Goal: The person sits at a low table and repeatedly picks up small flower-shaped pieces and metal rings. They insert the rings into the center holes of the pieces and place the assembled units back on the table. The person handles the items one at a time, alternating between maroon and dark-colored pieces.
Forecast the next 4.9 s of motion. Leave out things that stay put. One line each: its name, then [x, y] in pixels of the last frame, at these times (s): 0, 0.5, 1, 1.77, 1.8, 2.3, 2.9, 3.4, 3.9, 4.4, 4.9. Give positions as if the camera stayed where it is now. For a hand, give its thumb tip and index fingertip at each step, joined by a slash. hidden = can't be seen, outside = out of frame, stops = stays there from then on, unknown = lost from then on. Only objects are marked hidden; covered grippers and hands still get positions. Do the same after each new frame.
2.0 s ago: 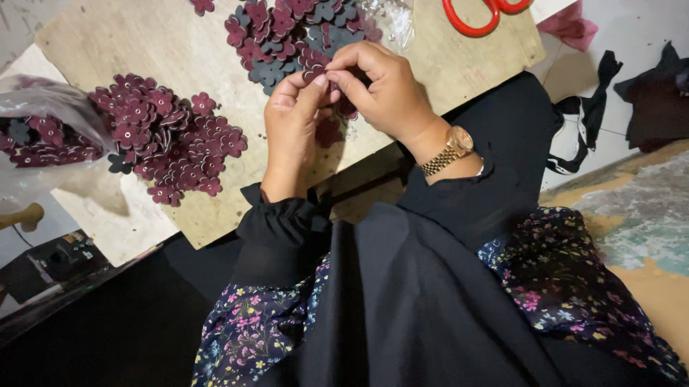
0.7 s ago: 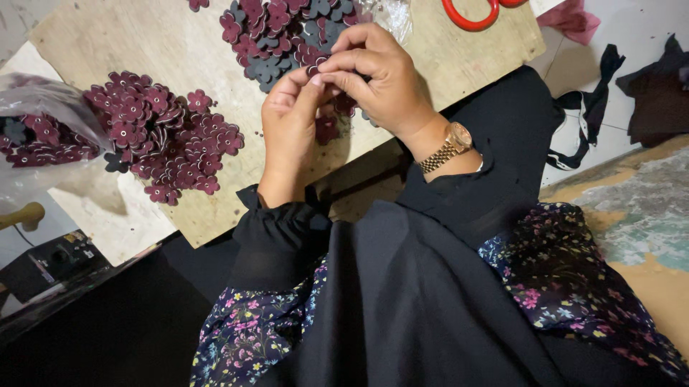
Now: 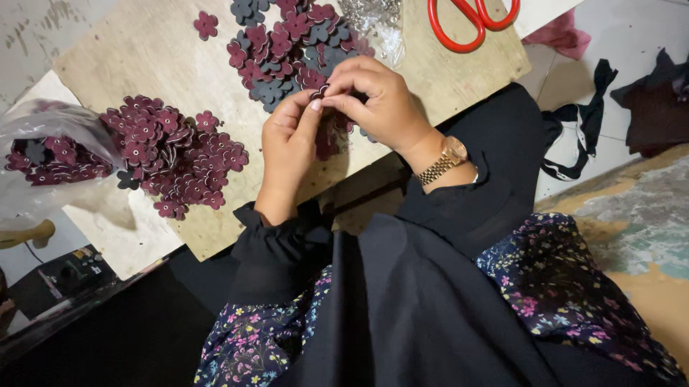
maroon flower piece: [319, 94] [313, 104] [241, 146] hidden hidden hidden hidden hidden hidden hidden hidden
maroon flower piece: hidden hidden hidden hidden hidden hidden [322, 68] [324, 72] [293, 94] [214, 148] hidden
left hand: [316, 102]/[323, 94] [307, 110]/[308, 99] [239, 154]/[237, 147] [316, 94]/[314, 79] [328, 88]/[327, 70] [337, 69]/[333, 60] [305, 77]/[310, 73] [318, 84]/[323, 74] [290, 100]/[291, 92] [217, 147]/[186, 139] [293, 79]/[282, 69]
right hand: [330, 99]/[334, 90] [336, 89]/[335, 83] [375, 37]/[377, 27] [388, 24]/[395, 30] [389, 25]/[395, 28] [371, 28]/[371, 23] [336, 73]/[332, 69] [333, 79]/[337, 66] [368, 36]/[364, 26] [368, 28]/[362, 18] [366, 30]/[364, 25]

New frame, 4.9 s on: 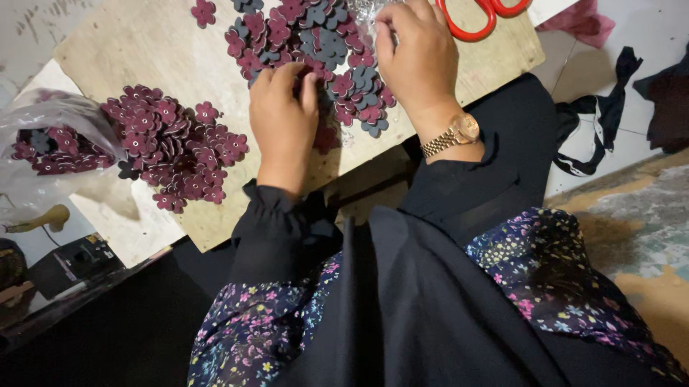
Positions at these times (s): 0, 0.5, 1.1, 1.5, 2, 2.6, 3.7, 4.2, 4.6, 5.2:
maroon flower piece: hidden [313, 81] [311, 90] [320, 94] [325, 92] [306, 107] hidden hidden hidden hidden
small metal ring: hidden [377, 27] [343, 62] hidden hidden hidden hidden hidden hidden hidden
left hand: [310, 76]/[299, 66] [306, 84]/[297, 84] [296, 92]/[309, 93] [317, 96]/[327, 92] [320, 100]/[327, 93] [300, 111]/[302, 103] [305, 86]/[292, 82] [322, 100]/[317, 84] [325, 102]/[324, 91] [327, 105]/[328, 94]
right hand: [384, 27]/[383, 22] [381, 30]/[381, 24] [346, 72]/[344, 62] [334, 101]/[333, 90] [336, 99]/[339, 91] [359, 71]/[348, 65] [359, 77]/[364, 75] [338, 89]/[343, 81] [341, 94]/[340, 88] [337, 98]/[341, 93]

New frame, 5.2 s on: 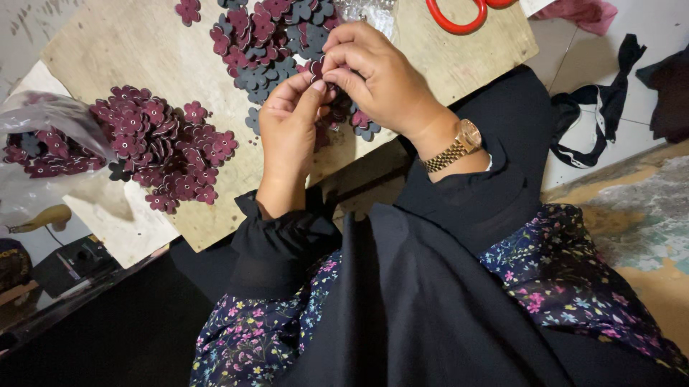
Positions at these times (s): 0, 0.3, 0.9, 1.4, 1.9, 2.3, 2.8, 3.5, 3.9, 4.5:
maroon flower piece: [315, 71] [317, 76] [321, 75] [323, 75] [269, 136] hidden hidden [226, 148] stops
dark gray flower piece: [254, 120] [254, 120] [254, 120] [254, 120] [254, 120] [254, 120] [260, 120] [205, 131] stops
maroon flower piece: hidden hidden hidden hidden hidden hidden hidden [344, 59] [329, 64] [322, 75]
left hand: [318, 84]/[320, 73] [319, 88]/[321, 78] [318, 85]/[320, 79] [320, 87]/[320, 79] [263, 140]/[257, 137] [245, 130]/[230, 115] [265, 118]/[255, 108] [304, 105]/[292, 86] [318, 79]/[300, 47] [315, 80]/[314, 80]
right hand: [328, 75]/[331, 70] [329, 80]/[332, 72] [334, 80]/[341, 65] [335, 74]/[345, 63] [348, 50]/[347, 42] [350, 41]/[349, 38] [361, 48]/[351, 43] [359, 65]/[351, 52] [339, 63]/[342, 54] [326, 80]/[322, 50]

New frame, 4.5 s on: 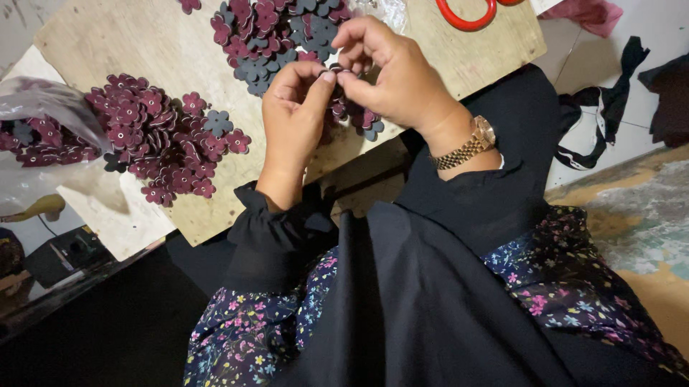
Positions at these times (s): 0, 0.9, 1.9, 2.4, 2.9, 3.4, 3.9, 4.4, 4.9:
maroon flower piece: [336, 71] [318, 86] [330, 79] [318, 83] [319, 85] [322, 92] [216, 147] hidden hidden
left hand: [328, 76]/[327, 75] [314, 92]/[307, 70] [327, 93]/[328, 83] [321, 94]/[325, 85] [318, 97]/[324, 88] [323, 104]/[324, 92] [219, 146]/[206, 136] outside outside
right hand: [340, 77]/[338, 46] [392, 15]/[382, 6] [386, 17]/[384, 7] [331, 81]/[329, 75] [331, 89]/[334, 80] [335, 87]/[329, 81] [385, 23]/[382, 8] [388, 17]/[390, 10] [389, 14]/[392, 9]

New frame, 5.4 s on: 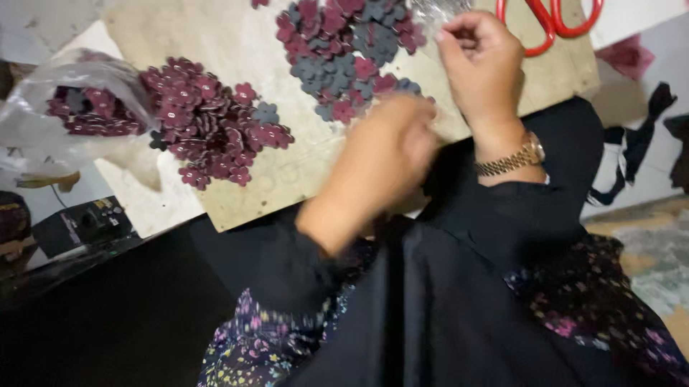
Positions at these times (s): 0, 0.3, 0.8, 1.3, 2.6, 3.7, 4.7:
maroon flower piece: hidden [384, 84] [388, 82] [376, 72] [395, 75] [328, 97] [343, 102]
left hand: [424, 124]/[431, 104] [383, 92]/[361, 95] [387, 92]/[378, 71] [372, 72]/[363, 67] [382, 90]/[385, 76] [325, 101]/[331, 92] [342, 106]/[346, 94]
right hand: [440, 34]/[448, 27] [403, 70]/[406, 64] [399, 76]/[403, 64] [400, 70]/[401, 64] [395, 79]/[411, 62] [444, 44]/[438, 11] [442, 45]/[437, 9]

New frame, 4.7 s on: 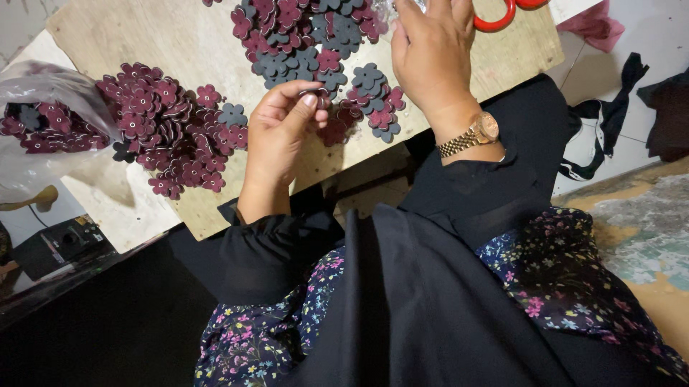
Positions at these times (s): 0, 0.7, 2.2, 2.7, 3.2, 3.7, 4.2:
maroon flower piece: [312, 94] hidden [337, 99] [334, 85] [269, 111] hidden hidden
small metal ring: hidden hidden [339, 101] [334, 86] hidden hidden hidden
left hand: [311, 97]/[315, 85] [323, 103]/[330, 98] [332, 101]/[325, 97] [331, 96]/[322, 80] [264, 114]/[266, 108] [223, 136]/[210, 139] [353, 94]/[368, 70]
right hand: [404, 30]/outside [367, 76]/[358, 65] [349, 98]/[351, 88] [350, 89]/[347, 92] [401, 36]/[391, 21] [404, 25]/[402, 4] [401, 27]/[399, 7]

